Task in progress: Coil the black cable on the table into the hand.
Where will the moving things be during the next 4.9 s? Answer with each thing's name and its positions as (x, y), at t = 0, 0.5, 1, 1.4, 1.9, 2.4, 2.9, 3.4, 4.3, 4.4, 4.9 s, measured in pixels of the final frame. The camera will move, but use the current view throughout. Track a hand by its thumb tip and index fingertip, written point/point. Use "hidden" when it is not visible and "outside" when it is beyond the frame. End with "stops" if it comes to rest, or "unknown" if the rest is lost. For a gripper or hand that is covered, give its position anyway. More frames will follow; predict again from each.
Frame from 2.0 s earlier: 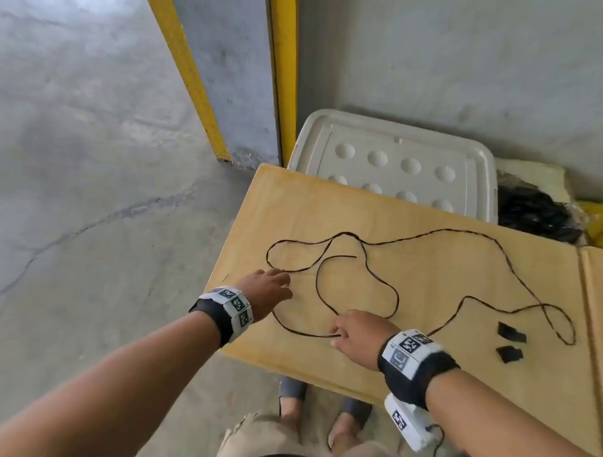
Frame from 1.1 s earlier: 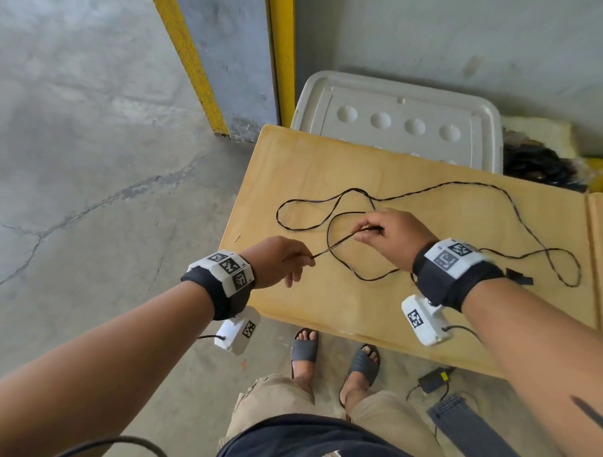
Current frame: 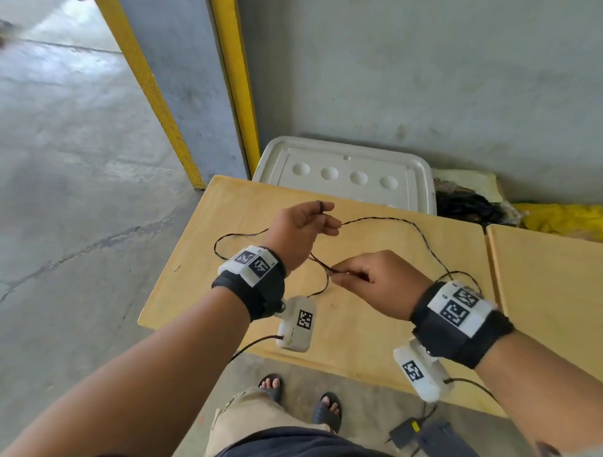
black cable: (339, 240) (348, 246) (317, 234) (333, 258) (329, 222) (330, 254) (343, 247) (313, 218) (330, 223) (317, 211) (298, 219)
left hand: (319, 218)/(332, 209) (349, 247)/(372, 258) (304, 191)/(324, 193) (334, 243)/(348, 260) (323, 194)/(350, 201) (336, 233)/(349, 252) (354, 223)/(380, 236) (304, 186)/(320, 179) (331, 196)/(364, 204) (312, 184)/(344, 184) (293, 191)/(310, 191)
right hand: (334, 274)/(327, 272) (365, 205)/(362, 198) (330, 291)/(315, 289) (366, 222)/(359, 222) (330, 255)/(323, 265) (358, 240)/(352, 245) (350, 208)/(344, 206) (333, 299)/(321, 298) (340, 211)/(331, 221) (331, 231)/(324, 244) (320, 245)/(324, 253)

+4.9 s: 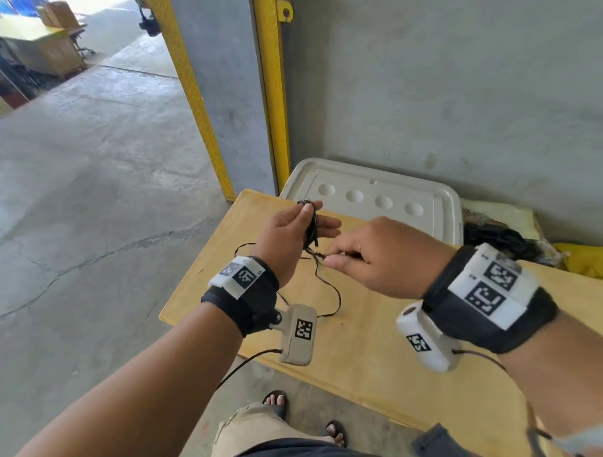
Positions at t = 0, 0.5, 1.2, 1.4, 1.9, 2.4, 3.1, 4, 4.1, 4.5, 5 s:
black cable: (311, 234) (313, 230) (265, 184) (268, 198) (275, 174) (262, 181) (281, 163) (285, 204) (287, 190) (272, 151) (276, 189)
left hand: (307, 207)/(324, 209) (305, 197)/(337, 215) (265, 162)/(286, 168) (279, 181)/(295, 198) (257, 143)/(284, 152) (267, 158)/(286, 173) (263, 134)/(290, 143) (288, 180)/(302, 207) (283, 162)/(303, 186) (253, 123)/(280, 132) (286, 174)/(293, 197)
right hand: (324, 257)/(329, 266) (329, 183)/(322, 177) (256, 210)/(272, 229) (276, 174)/(275, 182) (292, 199)/(283, 198) (262, 199)/(268, 207) (296, 187)/(286, 188) (315, 160)/(309, 157) (311, 161)/(301, 156) (270, 223)/(269, 230) (282, 181)/(296, 199)

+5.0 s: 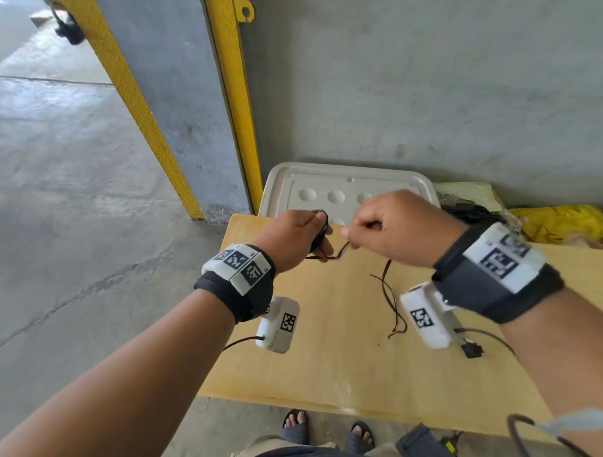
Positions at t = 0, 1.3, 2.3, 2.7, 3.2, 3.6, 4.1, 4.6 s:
black cable: (319, 235) (319, 237) (289, 204) (324, 256) (324, 229) (319, 224) (328, 229) (340, 229)
left hand: (322, 212)/(331, 236) (321, 214)/(340, 233) (272, 181)/(303, 187) (329, 230)/(345, 253) (314, 205)/(345, 232) (304, 185)/(329, 224) (308, 195)/(331, 220) (320, 210)/(329, 206)
right hand: (340, 231)/(354, 247) (354, 207)/(349, 208) (309, 279)/(312, 286) (354, 207)/(350, 211) (355, 214)/(346, 207) (345, 223)/(338, 208) (347, 223)/(345, 213) (360, 212)/(350, 197)

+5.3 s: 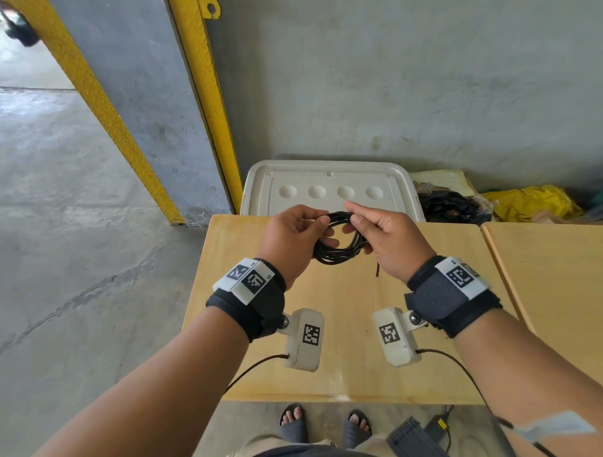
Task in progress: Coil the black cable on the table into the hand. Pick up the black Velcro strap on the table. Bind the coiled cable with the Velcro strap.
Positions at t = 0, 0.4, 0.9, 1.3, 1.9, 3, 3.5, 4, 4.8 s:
black cable: (338, 237) (381, 259) (447, 276) (455, 277) (421, 298) (436, 296) (458, 280) (460, 274) (473, 281)
black Velcro strap: (450, 318) (450, 318) (450, 318) (450, 318) (446, 320) (466, 271) (461, 249) (471, 252) (478, 263)
left hand: (323, 221)/(327, 219) (369, 243)/(370, 243) (443, 257)/(441, 255) (446, 259)/(447, 259) (413, 280)/(415, 279) (428, 277)/(429, 275) (463, 259)/(463, 255) (458, 254)/(461, 248) (464, 275)/(467, 253)
right hand: (355, 216)/(344, 200) (403, 245)/(394, 230) (461, 259)/(454, 245) (474, 256)/(462, 253) (458, 318)/(436, 318) (465, 272)/(452, 274) (468, 252)/(454, 238) (469, 247)/(455, 253) (475, 257)/(462, 256)

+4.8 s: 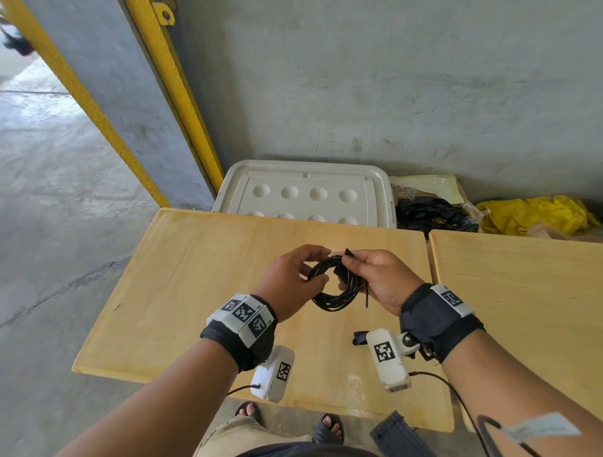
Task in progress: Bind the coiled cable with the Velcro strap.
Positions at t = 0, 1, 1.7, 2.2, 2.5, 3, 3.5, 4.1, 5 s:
black cable: (334, 284) (333, 292) (338, 296) (338, 287) (333, 269) (337, 292) (342, 298) (343, 307) (321, 316)
black Velcro strap: (344, 266) (340, 268) (343, 275) (342, 266) (332, 248) hidden hidden hidden (306, 320)
left hand: (325, 276)/(330, 254) (330, 269)/(330, 268) (337, 272)/(334, 268) (333, 274)/(327, 264) (324, 261)/(315, 253) (328, 274)/(327, 270) (332, 281)/(336, 270) (333, 286)/(338, 281) (315, 296)/(309, 299)
right hand: (342, 259)/(330, 257) (345, 259)/(342, 259) (350, 266)/(345, 270) (351, 258)/(344, 259) (342, 267)/(347, 247) (345, 276)/(341, 257) (354, 275)/(352, 271) (349, 278)/(349, 277) (366, 338)/(357, 329)

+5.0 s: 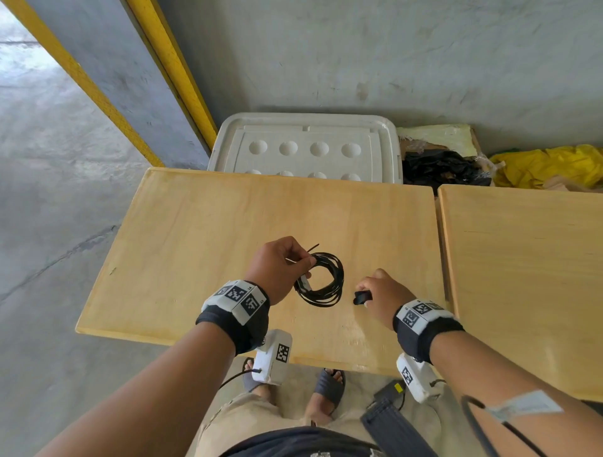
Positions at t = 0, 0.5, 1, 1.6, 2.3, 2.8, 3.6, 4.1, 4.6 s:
black cable: (319, 279) (311, 280) (297, 252) (251, 240) (234, 237) (232, 240) (227, 239) (231, 238) (230, 234)
black Velcro strap: (303, 284) (296, 285) (279, 255) (231, 240) (214, 237) (213, 237) (209, 234) (214, 230) hidden
black Velcro strap: (363, 298) (364, 283) (333, 221) (276, 226) (263, 204) (232, 215) (219, 217) (225, 217) (228, 207)
left hand: (313, 258)/(306, 262) (305, 260)/(297, 263) (292, 230)/(283, 232) (246, 215)/(240, 217) (230, 210)/(230, 205) (227, 213)/(230, 211) (228, 210)/(233, 207) (222, 238)/(234, 208) (225, 218)/(234, 200)
right hand: (367, 299)/(358, 290) (372, 280)/(360, 280) (325, 224)/(328, 227) (276, 219)/(266, 210) (270, 209)/(263, 197) (252, 205)/(243, 200) (236, 215)/(239, 202) (242, 213)/(240, 205) (241, 208)/(243, 204)

